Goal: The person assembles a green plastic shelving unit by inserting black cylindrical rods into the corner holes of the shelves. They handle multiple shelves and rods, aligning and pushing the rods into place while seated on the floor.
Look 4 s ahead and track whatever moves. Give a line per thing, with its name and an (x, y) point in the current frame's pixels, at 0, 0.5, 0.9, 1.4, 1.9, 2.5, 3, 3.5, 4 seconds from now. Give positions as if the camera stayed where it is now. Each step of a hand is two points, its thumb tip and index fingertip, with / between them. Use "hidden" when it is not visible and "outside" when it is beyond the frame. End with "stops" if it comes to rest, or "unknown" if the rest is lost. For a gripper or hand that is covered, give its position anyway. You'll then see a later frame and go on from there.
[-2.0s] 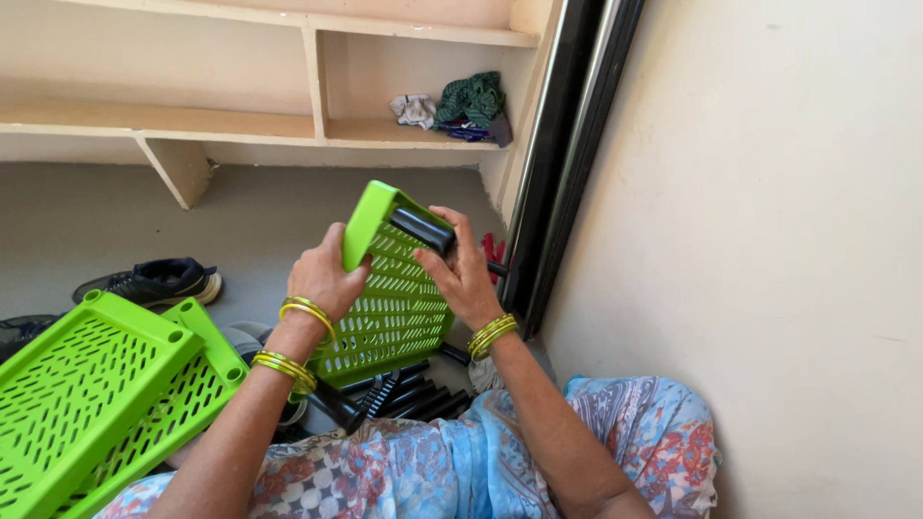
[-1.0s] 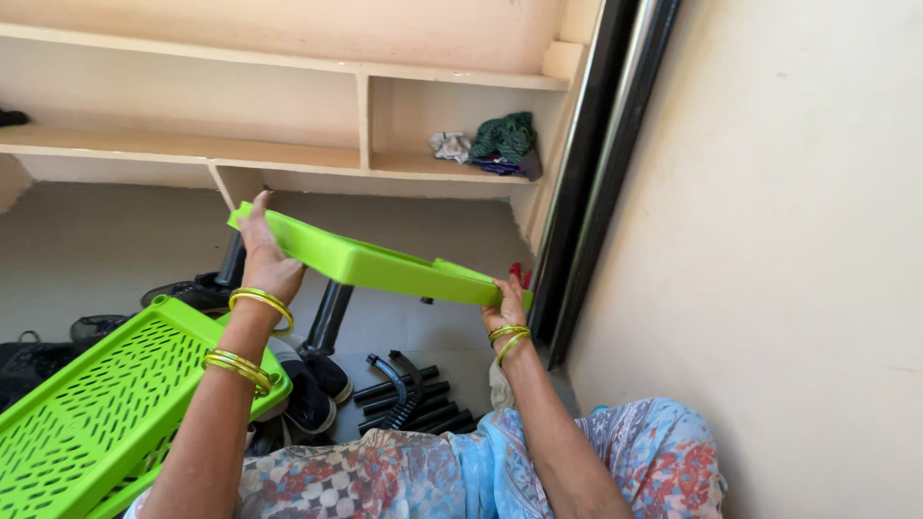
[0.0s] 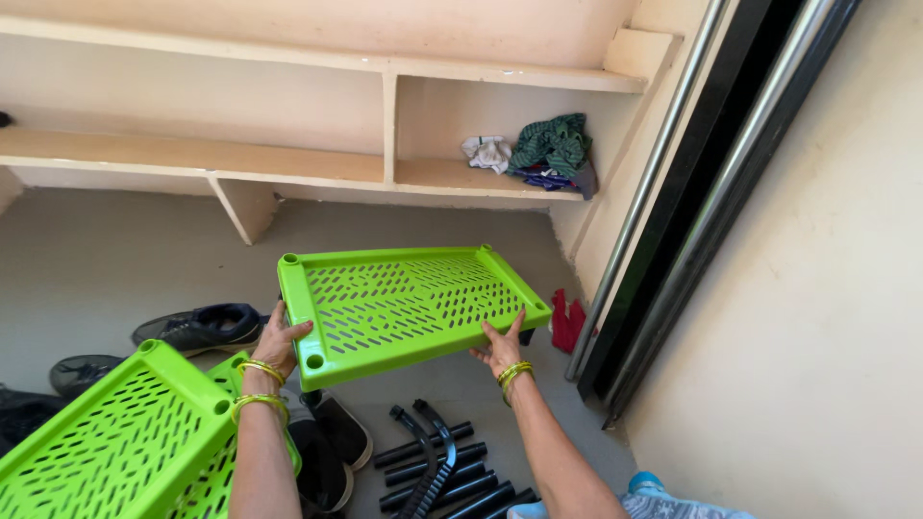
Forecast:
green perforated shelf with short black legs: (408, 307) (413, 301) (409, 294) (417, 282) (409, 298) (411, 303) (415, 302) (416, 299) (435, 313)
left hand: (312, 325)/(290, 296) (322, 328)/(307, 302) (323, 330)/(295, 317) (324, 321)/(309, 300) (315, 346)/(295, 321) (310, 346)/(291, 320) (314, 343)/(293, 317) (327, 335)/(304, 313) (385, 423)/(366, 404)
right hand: (486, 324)/(527, 313) (475, 345)/(516, 320) (509, 307)/(514, 292) (522, 306)/(534, 286) (518, 325)/(530, 304) (519, 342)/(533, 319) (520, 344)/(532, 326) (517, 339)/(530, 320) (503, 377)/(510, 347)

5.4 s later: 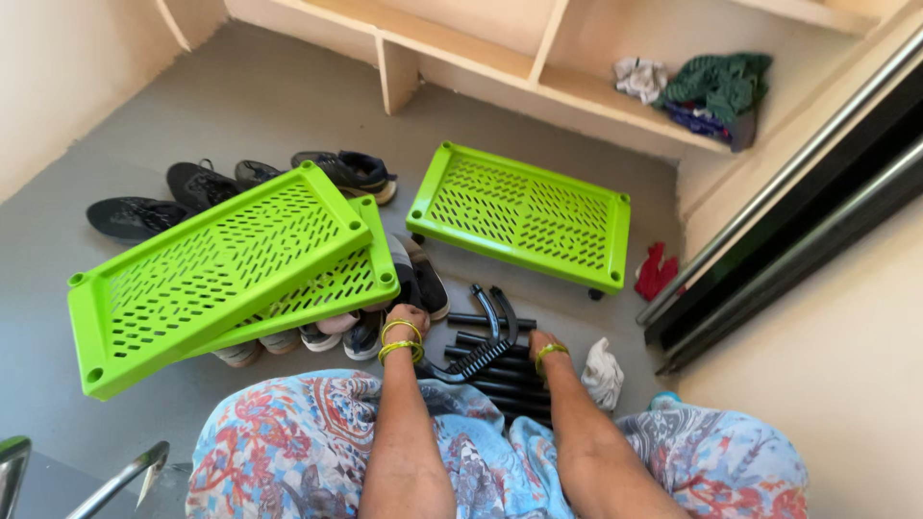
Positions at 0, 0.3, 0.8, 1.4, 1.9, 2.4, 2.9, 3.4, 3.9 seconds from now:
green perforated shelf: (224, 274) (224, 274) (229, 282) (216, 239) (368, 193) (440, 152) (474, 139) (481, 144) (488, 144)
black cylindrical rod: (493, 346) (494, 365) (528, 344) (575, 329) (637, 321) (679, 342) (708, 355) (713, 349) (704, 344)
left hand: (426, 317)/(426, 313) (343, 265)/(346, 268) (286, 256)/(290, 279) (299, 238)/(283, 240) (372, 268)/(363, 247) (427, 273)/(413, 239) (449, 276)/(433, 230) (444, 287)/(428, 236) (444, 291)/(431, 237)
right hand: (537, 352)/(531, 342) (537, 375)/(534, 357) (547, 346)/(552, 338) (580, 298)/(584, 282) (601, 265)/(603, 249) (641, 311)/(649, 268) (640, 324)/(644, 291) (636, 327)/(646, 304) (643, 326)/(635, 306)

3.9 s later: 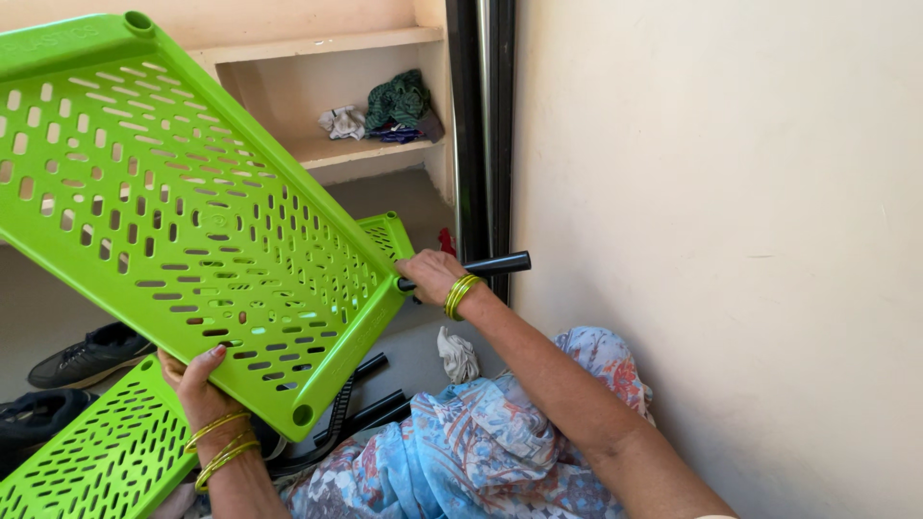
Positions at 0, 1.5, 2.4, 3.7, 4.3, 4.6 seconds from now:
green perforated shelf: (180, 216) (213, 232) (167, 251) (235, 303) (336, 336) (297, 362)
black cylindrical rod: (466, 271) (476, 279) (431, 240) (423, 261) (498, 252) (464, 259)
left hand: (216, 352)/(182, 317) (258, 336)/(227, 306) (227, 342)/(195, 319) (203, 323)/(208, 312) (272, 334)/(288, 338) (246, 307)/(211, 285)
right hand: (423, 284)/(409, 274) (429, 304)/(415, 281) (452, 202)/(468, 187) (403, 270)/(386, 229) (422, 237)/(422, 221) (389, 251)/(390, 231)

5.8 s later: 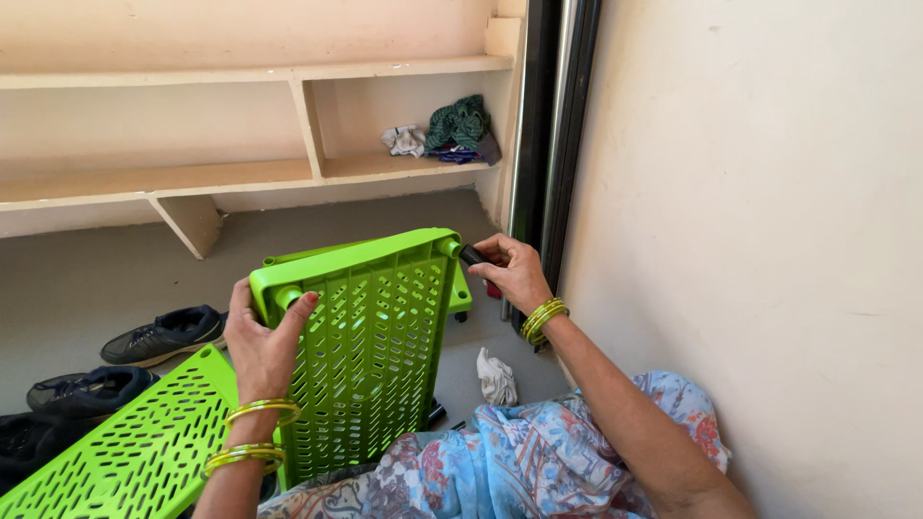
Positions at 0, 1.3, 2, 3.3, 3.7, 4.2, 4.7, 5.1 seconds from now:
green perforated shelf: (361, 350) (389, 349) (361, 353) (364, 343) (372, 349) (369, 338) (376, 329) (379, 330)
black cylindrical rod: (502, 288) (532, 293) (504, 239) (481, 245) (493, 249) (491, 244) (498, 249) (503, 245)
left hand: (312, 295)/(276, 281) (371, 313)/(329, 296) (318, 300)/(278, 297) (349, 311)/(315, 289) (365, 324)/(330, 303) (362, 305)/(334, 283) (362, 295)/(339, 279) (371, 307)/(347, 286)
right hand: (473, 269)/(473, 253) (502, 244)/(501, 229) (552, 234)/(568, 231) (496, 262)/(502, 243) (515, 247)/(515, 252) (498, 256)/(515, 250) (506, 266)/(511, 239) (505, 253)/(509, 239)

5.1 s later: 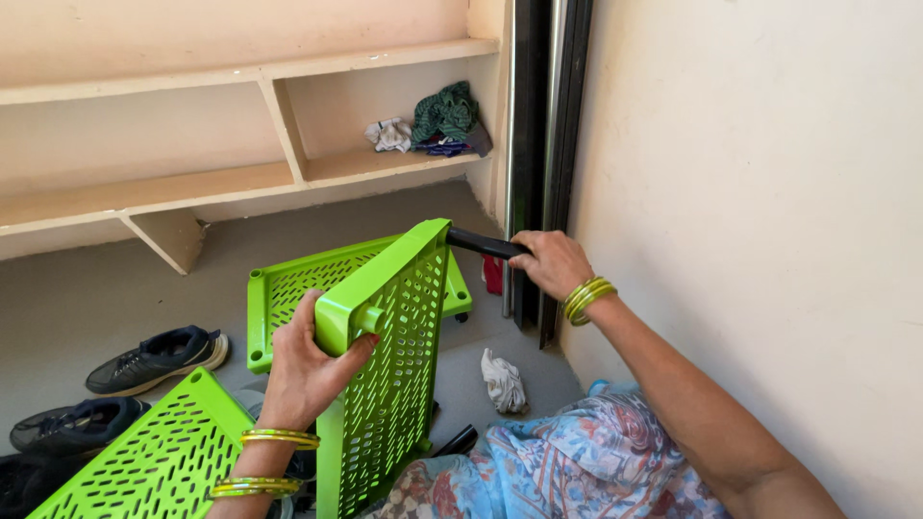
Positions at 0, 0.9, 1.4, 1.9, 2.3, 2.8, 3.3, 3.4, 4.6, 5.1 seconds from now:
green perforated shelf: (381, 360) (385, 369) (390, 369) (392, 364) (398, 366) (391, 359) (374, 316) (372, 317) (363, 319) (356, 319)
black cylindrical rod: (509, 252) (527, 271) (532, 268) (539, 273) (541, 273) (544, 273) (515, 260) (512, 259) (498, 240) (490, 234)
left hand: (371, 336)/(342, 313) (368, 327)/(347, 308) (378, 333)/(356, 312) (373, 333)/(356, 312) (378, 329)/(361, 309) (370, 300)/(355, 277) (329, 293)/(310, 277) (324, 289)/(303, 276) (310, 286)/(286, 274) (303, 296)/(276, 272)
right hand: (512, 261)/(515, 245) (494, 271)/(497, 244) (498, 264)/(501, 248) (498, 263)/(499, 252) (495, 268)/(494, 242) (493, 262)/(491, 229) (500, 258)/(492, 209) (501, 259)/(492, 212) (501, 251)/(481, 209) (497, 248)/(481, 213)

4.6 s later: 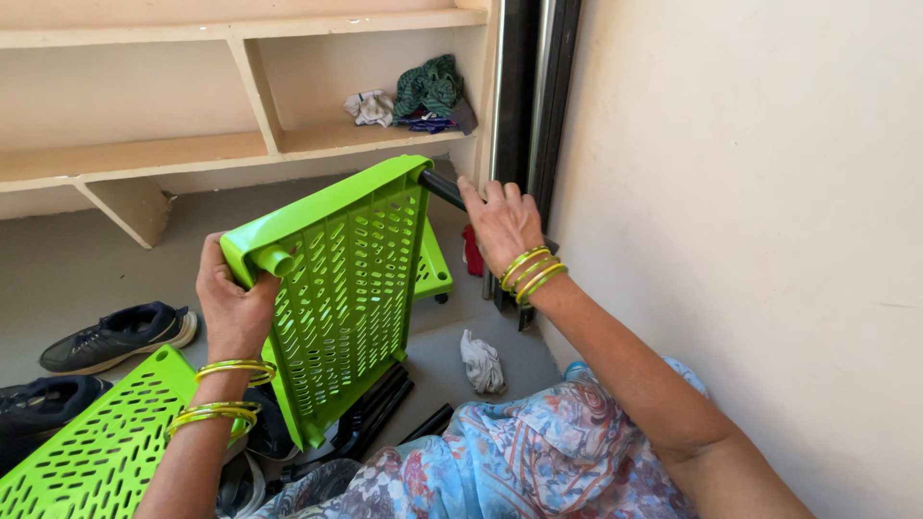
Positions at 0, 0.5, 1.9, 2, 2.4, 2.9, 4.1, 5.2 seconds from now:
green perforated shelf: (339, 293) (332, 293) (339, 283) (338, 280) (340, 280) (336, 278) (331, 304) (317, 299)
black cylindrical rod: (483, 215) (475, 208) (493, 207) (495, 205) (490, 200) (492, 209) (468, 188) (458, 186)
black cylindrical rod: (378, 398) (378, 398) (378, 398) (378, 398) (378, 398) (378, 398) (405, 386) (367, 344)
left hand: (283, 256)/(256, 243) (275, 267)/(245, 241) (290, 257)/(271, 233) (289, 254)/(271, 231) (290, 255)/(272, 223) (290, 262)/(274, 228) (269, 253)/(259, 238) (259, 257)/(241, 241)
right hand: (487, 226)/(467, 181) (483, 223)/(466, 185) (438, 474)/(415, 456) (434, 486)/(420, 471) (416, 400)/(414, 394) (403, 390)/(399, 385) (414, 372)/(405, 361) (368, 286)/(368, 275)

